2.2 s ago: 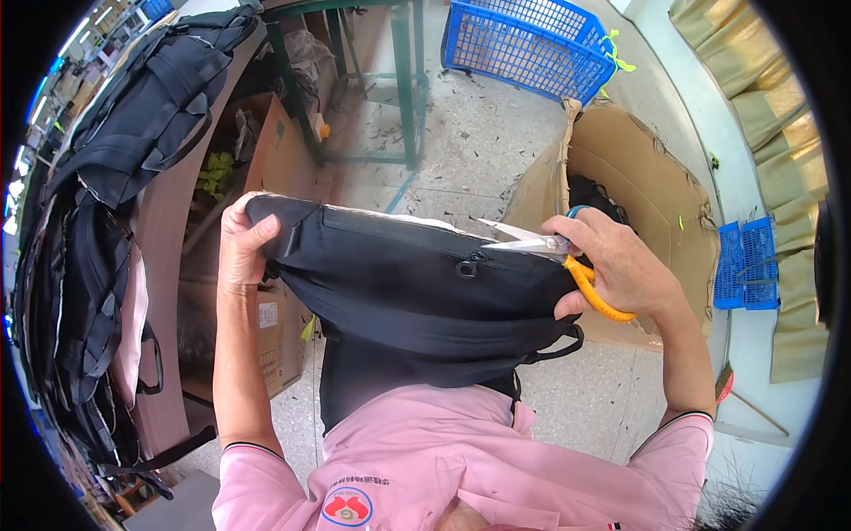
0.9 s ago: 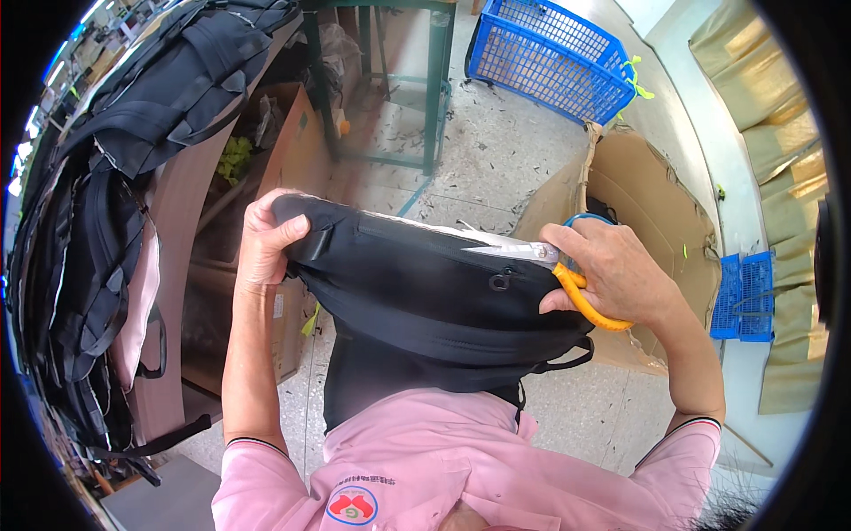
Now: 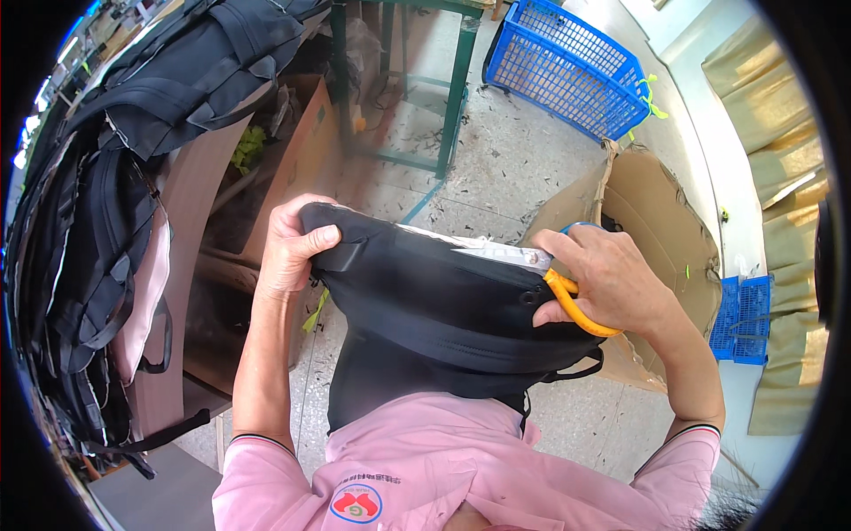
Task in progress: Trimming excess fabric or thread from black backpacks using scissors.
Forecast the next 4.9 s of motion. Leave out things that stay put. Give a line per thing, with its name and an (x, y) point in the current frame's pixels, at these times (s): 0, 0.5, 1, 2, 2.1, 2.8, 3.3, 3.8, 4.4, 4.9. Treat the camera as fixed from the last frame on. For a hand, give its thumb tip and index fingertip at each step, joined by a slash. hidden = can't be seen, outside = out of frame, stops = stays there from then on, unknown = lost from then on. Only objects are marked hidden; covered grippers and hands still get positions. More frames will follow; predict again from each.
scissors with yellow and blue handles: (547, 264) (527, 256) (510, 251) (447, 239) (444, 242) (740, 251) (703, 283) (642, 184) (574, 219) (589, 268)
black backpack panel: (445, 305) (436, 304) (431, 303) (453, 302) (455, 300) (644, 239) (656, 280) stops
black backpack panel: (202, 64) (202, 64) (202, 64) (202, 64) (202, 64) (202, 64) (218, 37) hidden (471, 234) (446, 325)
left hand: (339, 236)/(335, 209) (338, 239)/(335, 216) (337, 242)/(335, 220) (382, 272)/(375, 241) (388, 273)/(381, 240) (281, 43)/(270, 27) (188, 27)/(185, 28) unknown
right hand: (534, 316)/(549, 251) (516, 306)/(532, 243) (503, 296)/(514, 238) (446, 308)/(440, 228) (445, 304)/(441, 234) (703, 235)/(707, 197) (689, 282)/(699, 277) (637, 197)/(621, 168) (556, 284)/(531, 216) (569, 328)/(562, 261)

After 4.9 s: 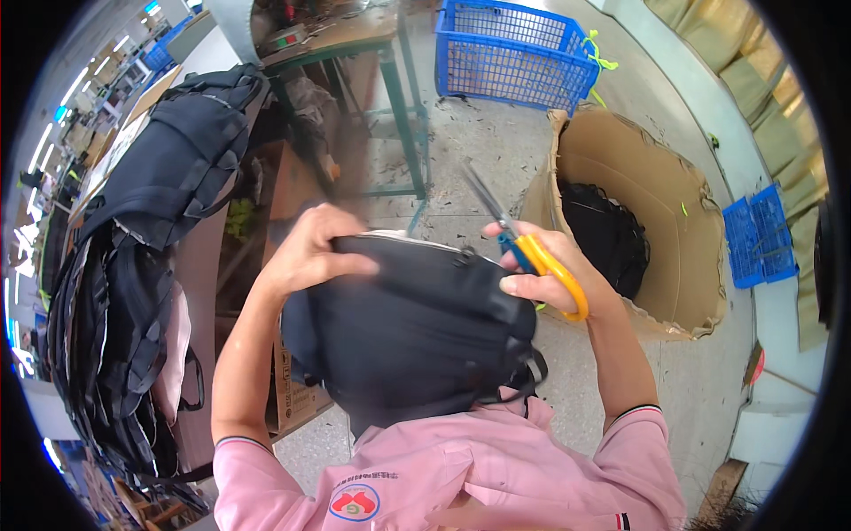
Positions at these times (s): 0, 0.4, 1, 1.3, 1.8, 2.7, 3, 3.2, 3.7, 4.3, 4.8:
scissors with yellow and blue handles: (516, 239) (528, 298) (517, 297) (504, 296) (492, 295) (474, 268) (470, 243) (443, 247) (500, 261) (448, 367) (491, 266)
black backpack panel: (412, 325) (393, 328) (385, 340) (389, 349) (384, 355) (393, 338) (396, 342) (404, 338) (398, 333) (383, 335) (405, 346)
left hand: (371, 277)/(364, 253) (331, 293)/(324, 265) (316, 327)/(306, 287) (311, 343)/(298, 300) (303, 354)/(292, 307) (340, 306)/(319, 283) (351, 315)/(324, 284) (361, 295)/(345, 272) (344, 295)/(323, 273) (349, 296)/(326, 273) (342, 308)/(317, 292)
right hand: (511, 299)/(491, 241) (517, 364)/(522, 275) (510, 347)/(516, 286) (500, 342)/(506, 287) (491, 343)/(495, 290) (473, 290)/(455, 248) (477, 301)/(454, 224) (448, 283)/(427, 231) (494, 288)/(475, 240) (465, 353)/(429, 340) (499, 333)/(489, 249)

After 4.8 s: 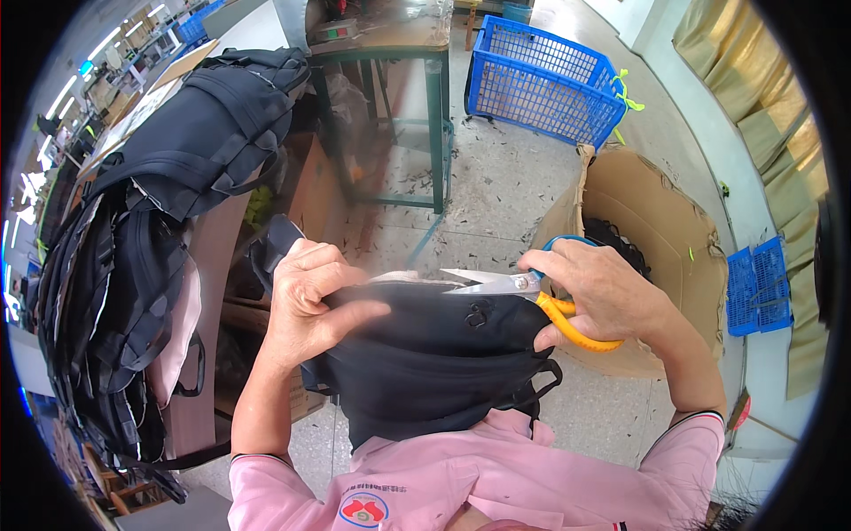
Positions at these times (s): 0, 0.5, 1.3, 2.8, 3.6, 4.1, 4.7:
scissors with yellow and blue handles: (535, 287) (531, 293) (511, 289) (538, 306) (504, 316) (481, 309) (484, 310)
black backpack panel: (432, 356) (427, 357) (414, 354) (395, 352) (373, 367) (367, 367) (365, 371)
left hand: (383, 310)/(362, 290) (381, 315)/(361, 293) (381, 317)/(363, 290) (270, 293)/(255, 263) (255, 319)/(239, 292) (258, 322)/(240, 298) (261, 331)/(242, 307)
right hand: (535, 352)/(534, 271) (527, 339)/(536, 288) (511, 340)/(515, 283) (534, 375)/(529, 289) (502, 379)/(497, 300) (482, 372)/(482, 296) (485, 384)/(478, 297)

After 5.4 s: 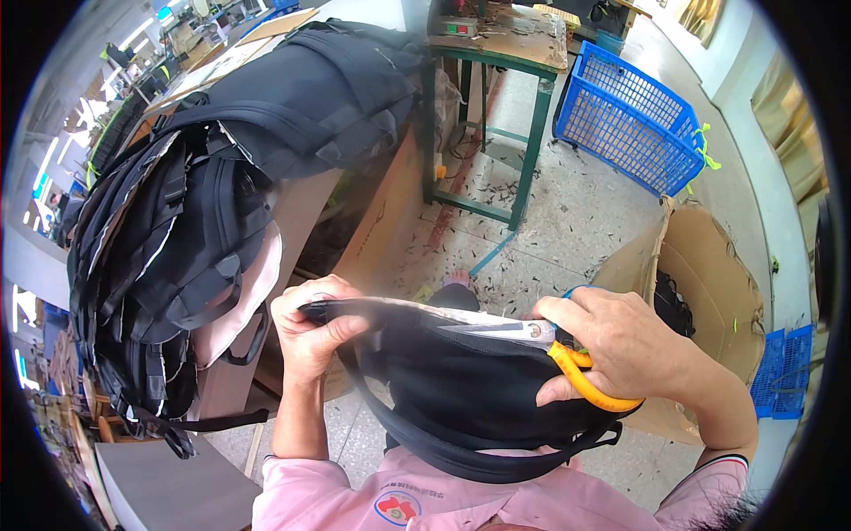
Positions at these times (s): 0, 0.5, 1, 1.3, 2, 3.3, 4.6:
scissors with yellow and blue handles: (549, 337) (532, 330) (518, 331) (519, 337) (499, 326) (635, 264) (629, 394)
black backpack panel: (472, 388) (473, 389) (470, 391) (466, 389) (475, 392) (503, 273) (528, 329)
left hand: (371, 328)/(355, 298) (374, 334)/(360, 307) (380, 339)/(367, 310) (383, 336)/(371, 309) (404, 336)/(394, 308) (419, 326)/(438, 322) (467, 229)/(460, 223)
right hand: (539, 399)/(551, 321) (521, 386)/(535, 310) (511, 393)/(520, 317) (508, 391)/(519, 325) (494, 388)/(505, 316) (607, 292)/(612, 248) (597, 411)/(628, 373)

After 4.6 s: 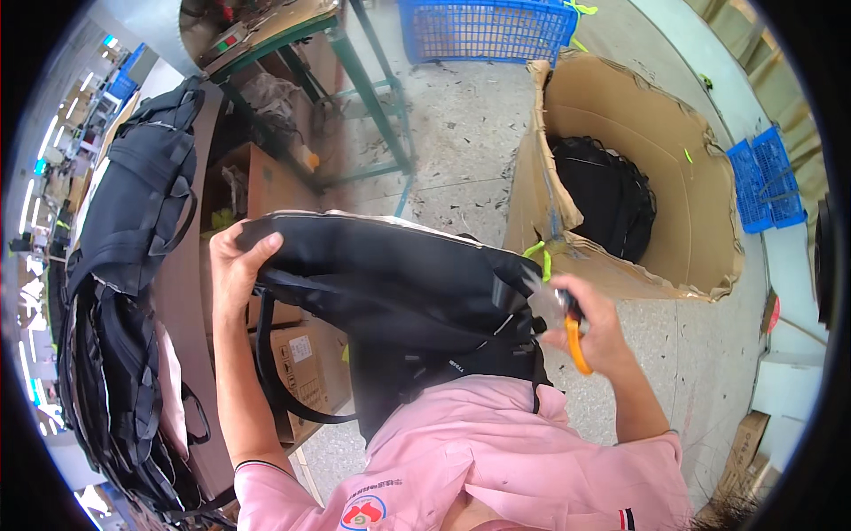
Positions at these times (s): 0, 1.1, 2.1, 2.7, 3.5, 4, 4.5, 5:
scissors with yellow and blue handles: (564, 311) (523, 273) (473, 257) (449, 252) (445, 252) (433, 259) (421, 260) (413, 260)
black backpack panel: (406, 292) (391, 302) (371, 298) (359, 303) (356, 304) (352, 307) stops
left hand: (281, 237)/(278, 232) (269, 254)/(266, 249) (264, 268)/(261, 263) (265, 278)/(259, 280) (267, 280)/(262, 275) (269, 281)/(265, 278) (274, 284)/(270, 279) (278, 283)/(275, 279)
right hand: (532, 344)/(550, 287) (514, 320)/(517, 259) (472, 318)/(474, 240) (452, 316)/(452, 235) (449, 313)/(449, 238) (436, 309)/(435, 243) (422, 312)/(417, 242) (416, 311)/(407, 238)

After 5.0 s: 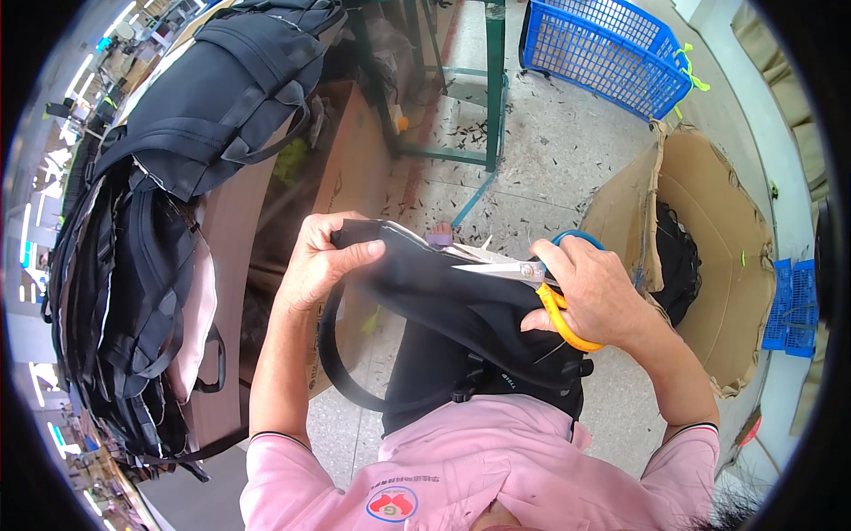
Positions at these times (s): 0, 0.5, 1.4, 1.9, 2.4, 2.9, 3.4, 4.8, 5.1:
scissors with yellow and blue handles: (540, 276) (540, 279) (534, 273) (530, 275) (529, 283) (524, 283) (522, 291) (569, 274) (588, 263)
black backpack panel: (459, 308) (457, 306) (460, 315) (462, 324) (462, 323) (465, 323) (462, 331) (500, 316) (494, 305)
left hand: (385, 249)/(379, 242) (386, 251)/(387, 241) (393, 268)/(382, 254) (398, 278)/(391, 256) (398, 275)/(397, 258) (414, 281)/(417, 255) (412, 286)/(409, 258) (455, 245)/(456, 220) (456, 223)/(461, 211)
right hand: (523, 326)/(541, 253) (524, 325)/(544, 263) (517, 323)/(533, 245) (517, 328)/(530, 253) (514, 333)/(530, 266) (508, 350)/(517, 263) (505, 353)/(515, 270) (542, 321)/(565, 249) (552, 330)/(585, 237)

